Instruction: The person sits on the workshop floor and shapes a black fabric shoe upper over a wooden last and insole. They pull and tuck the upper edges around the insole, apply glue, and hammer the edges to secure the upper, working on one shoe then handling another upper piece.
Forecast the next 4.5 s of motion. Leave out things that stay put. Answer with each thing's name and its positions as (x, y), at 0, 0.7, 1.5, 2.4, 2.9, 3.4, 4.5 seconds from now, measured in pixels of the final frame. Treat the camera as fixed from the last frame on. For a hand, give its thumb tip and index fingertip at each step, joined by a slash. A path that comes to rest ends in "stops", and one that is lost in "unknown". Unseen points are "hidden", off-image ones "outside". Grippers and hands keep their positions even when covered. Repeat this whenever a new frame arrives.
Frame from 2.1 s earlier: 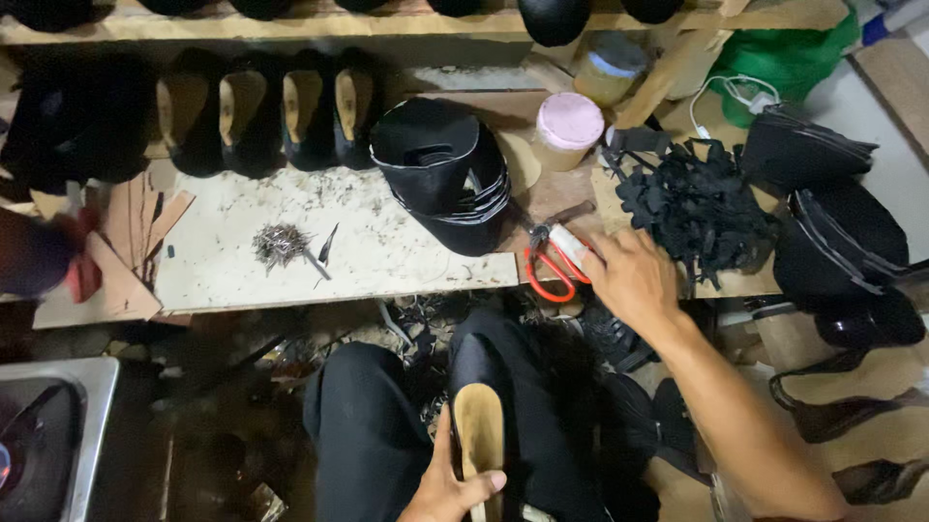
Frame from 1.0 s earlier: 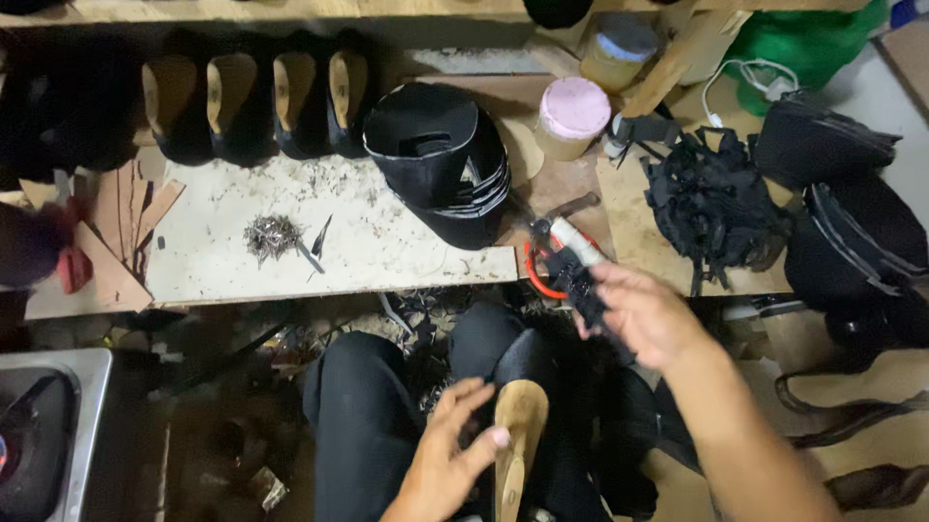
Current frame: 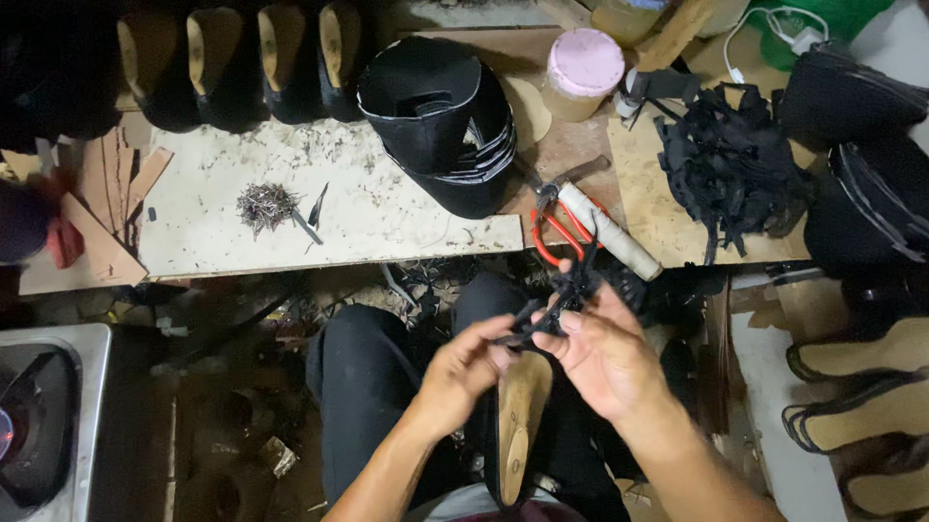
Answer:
black shoe on wooden last: (520, 413) (520, 413) (520, 413) (507, 417) (477, 432) (471, 447) (520, 441)
black ribbon bow strap: (555, 312) (533, 335) (532, 344) (510, 355) (469, 386) (451, 414) (535, 399)
left hand: (507, 356)/(512, 325) (502, 329)/(510, 337) (504, 335)/(503, 343) (475, 343)/(476, 351) (437, 365)/(440, 370) (433, 385)/(434, 387) (499, 385)/(506, 384)
right hand: (576, 319)/(567, 274) (585, 334)/(576, 328) (574, 351)/(570, 351) (558, 361)/(557, 366) (532, 387)/(527, 383) (517, 423)/(512, 417) (551, 350)/(546, 346)

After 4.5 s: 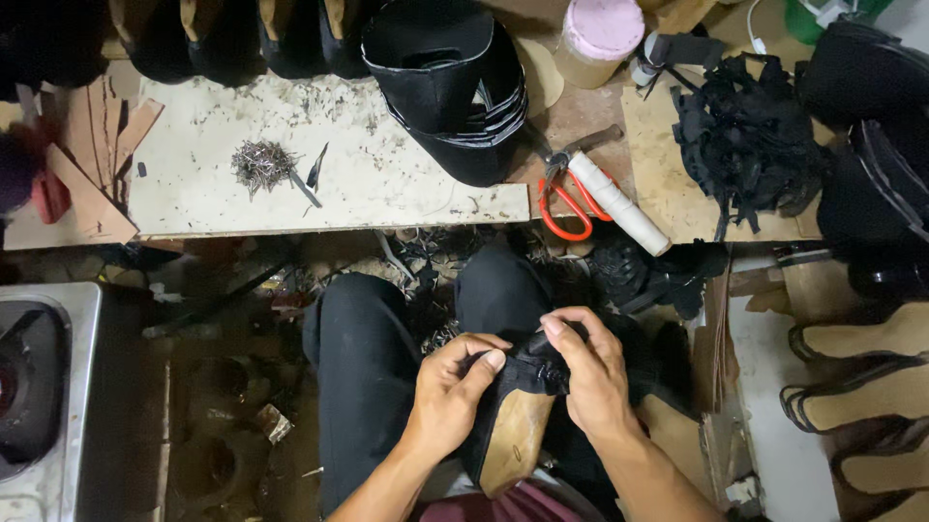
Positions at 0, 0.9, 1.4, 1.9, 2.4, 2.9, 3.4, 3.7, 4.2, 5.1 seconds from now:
black shoe on wooden last: (518, 413) (531, 434) (501, 391) (428, 326) (428, 334) (420, 341) (420, 341) (420, 341) (420, 341) (429, 327)
black ribbon bow strap: (534, 373) (561, 440) (499, 377) (477, 313) (475, 316) (473, 310) (473, 310) (473, 310) (476, 305) (482, 298)
hammer with white handle: (607, 194) (607, 194) (607, 194) (609, 185) (534, 373) (544, 363) (537, 373) (537, 374) (552, 361) (532, 306)
pink cardboard strip: (91, 194) (91, 194) (91, 194) (91, 194) (91, 194) (77, 189) (62, 195) (130, 181) (456, 393) (440, 335)
left hand: (498, 358)/(505, 358) (519, 461)/(540, 408) (509, 448)/(499, 346) (458, 363)/(451, 275) (460, 365)/(452, 275) (160, 190)/(101, 190) (106, 207)/(117, 209) (134, 213)/(151, 208) (392, 415)/(401, 401) (376, 344)/(365, 309)
right hand: (552, 326)/(546, 321) (591, 405)/(559, 421) (562, 274)/(559, 265) (605, 199)/(612, 166) (520, 385)/(527, 361) (526, 365)/(531, 327) (521, 380)/(528, 347) (521, 385)/(532, 354) (518, 389)/(529, 366) (506, 326)/(514, 304)

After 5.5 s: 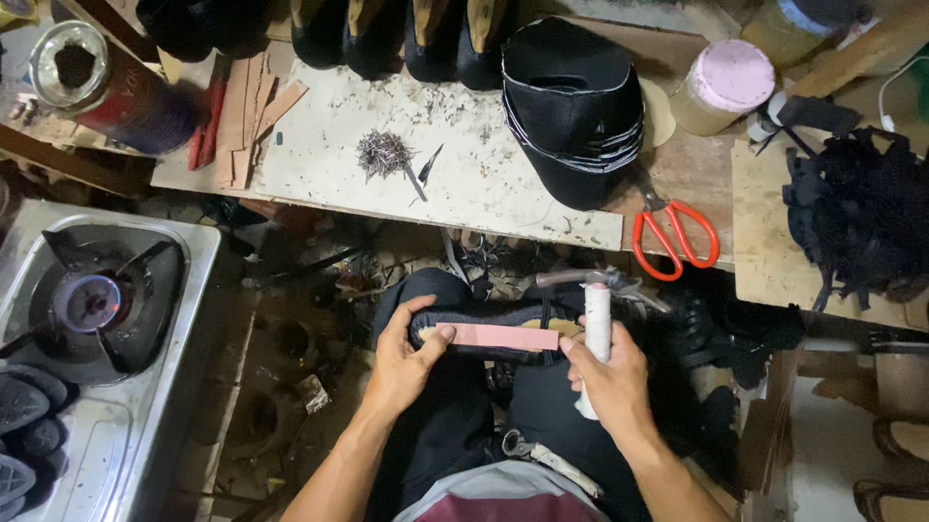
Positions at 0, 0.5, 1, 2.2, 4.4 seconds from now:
black shoe on wooden last: (496, 334) (501, 325) (503, 328) (528, 394) hidden
hammer with white handle: (597, 331) (556, 368) (660, 436) (687, 236) (697, 241)
pink cardboard strip: (498, 336) (480, 330) (496, 333) hidden hidden
left hand: (449, 332)/(436, 302) (448, 328)/(435, 302) (444, 326)/(432, 301) (483, 417)/(488, 354) unknown
right hand: (569, 347)/(580, 329) (550, 403)/(557, 377) (602, 434)/(608, 419) (678, 256)/(696, 217) (540, 319)/(575, 276)

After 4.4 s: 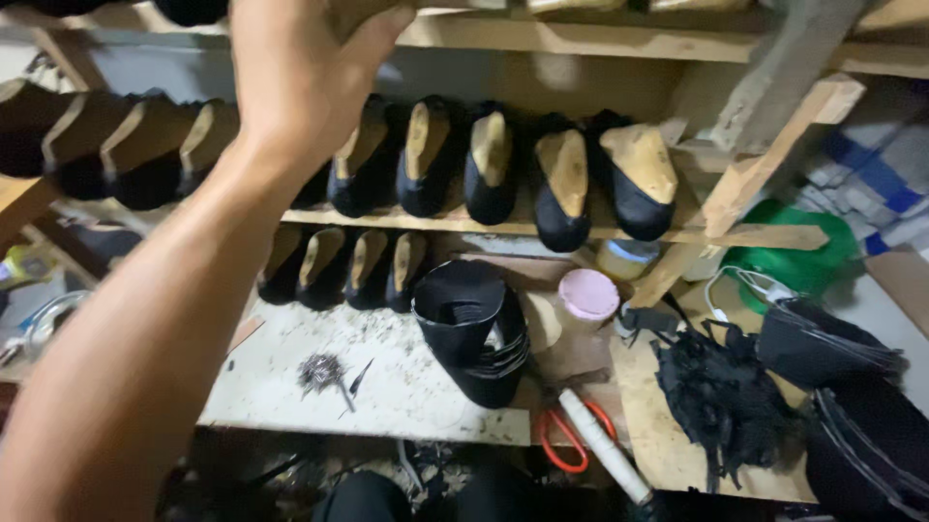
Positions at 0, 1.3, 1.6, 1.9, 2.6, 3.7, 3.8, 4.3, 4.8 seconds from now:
wooden last with insole: hidden (133, 464) outside outside outside outside outside outside outside
left hand: (405, 11)/outside outside outside outside outside outside outside outside outside
right hand: outside/(512, 468) outside/(423, 502) outside outside outside/(420, 497) outside outside outside/(470, 509) outside/(436, 518)

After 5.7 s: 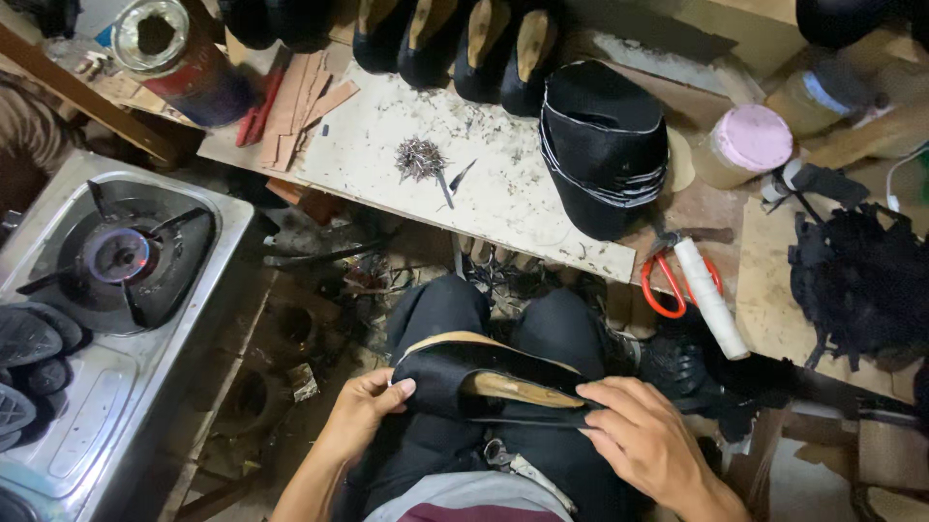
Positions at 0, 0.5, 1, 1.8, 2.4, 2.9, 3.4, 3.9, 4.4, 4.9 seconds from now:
wooden last with insole: (501, 380) (490, 365) (503, 382) (500, 384) (504, 375) (508, 375) stops
black fabric shoe upper: (479, 384) (485, 397) (487, 375) (487, 375) (483, 368) (490, 370) (499, 372) stops
black fabric shoe upper: (604, 119) (604, 119) (604, 119) (604, 119) (604, 119) (433, 251) outside (275, 158) (390, 209) (491, 263)
bunch of nested black uppers: (602, 171) (602, 171) (602, 171) (602, 171) (602, 171) (602, 171) (602, 171) (610, 147) stops
left hand: (415, 381)/(421, 384) (393, 395)/(397, 389) (402, 359)/(400, 358) (397, 344)/(396, 347) (408, 345)/(400, 326) (434, 358)/(441, 337) (147, 291)/(116, 260) (316, 336)/(314, 303) (398, 353)/(402, 321) (464, 391)/(482, 354)
right hand: (590, 438)/(593, 423) (585, 449)/(590, 443) (576, 420)/(582, 379) (575, 424)/(576, 388) (586, 196)/(604, 133) (470, 355)/(478, 323) (538, 292)/(541, 273) (605, 142)/(599, 131) (615, 166)/(605, 146) (598, 189)/(602, 176)

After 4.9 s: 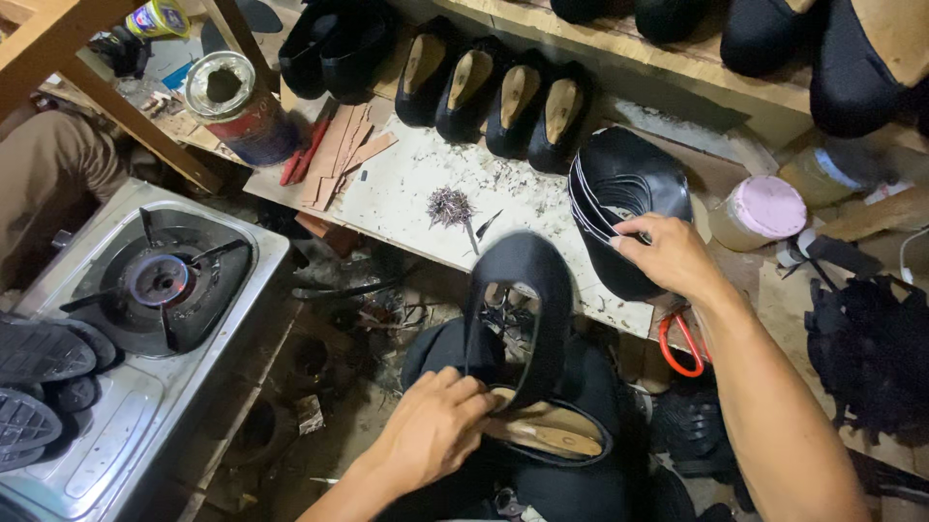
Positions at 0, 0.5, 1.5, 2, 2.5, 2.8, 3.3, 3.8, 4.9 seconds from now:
bunch of nested black uppers: (629, 207) (622, 217) (575, 222) (638, 235) (615, 231) (555, 206) (478, 244) (448, 257) (514, 285)
black uppers with pale edging: hidden hidden (680, 210) (683, 212) (775, 209) (753, 216) (700, 196) (718, 229) (701, 218)
small stack of black uppers: hidden hidden (658, 253) (640, 251) (621, 250) stops
left hand: (479, 436)/(498, 399) (551, 334)/(542, 296) (560, 255)/(564, 228) (624, 272)/(647, 246) (608, 240)/(623, 232) (499, 212)/(518, 198) (398, 260)/(437, 251) (373, 283)/(415, 269) (461, 296)/(491, 293)
right hand: (616, 243)/(619, 230) (627, 255)/(633, 245) (687, 239)/(683, 216) (665, 241)/(658, 227) (798, 207)/(820, 174) (749, 254)/(742, 234) (630, 261)/(647, 240) (687, 293)/(696, 280) (691, 311)/(716, 305)

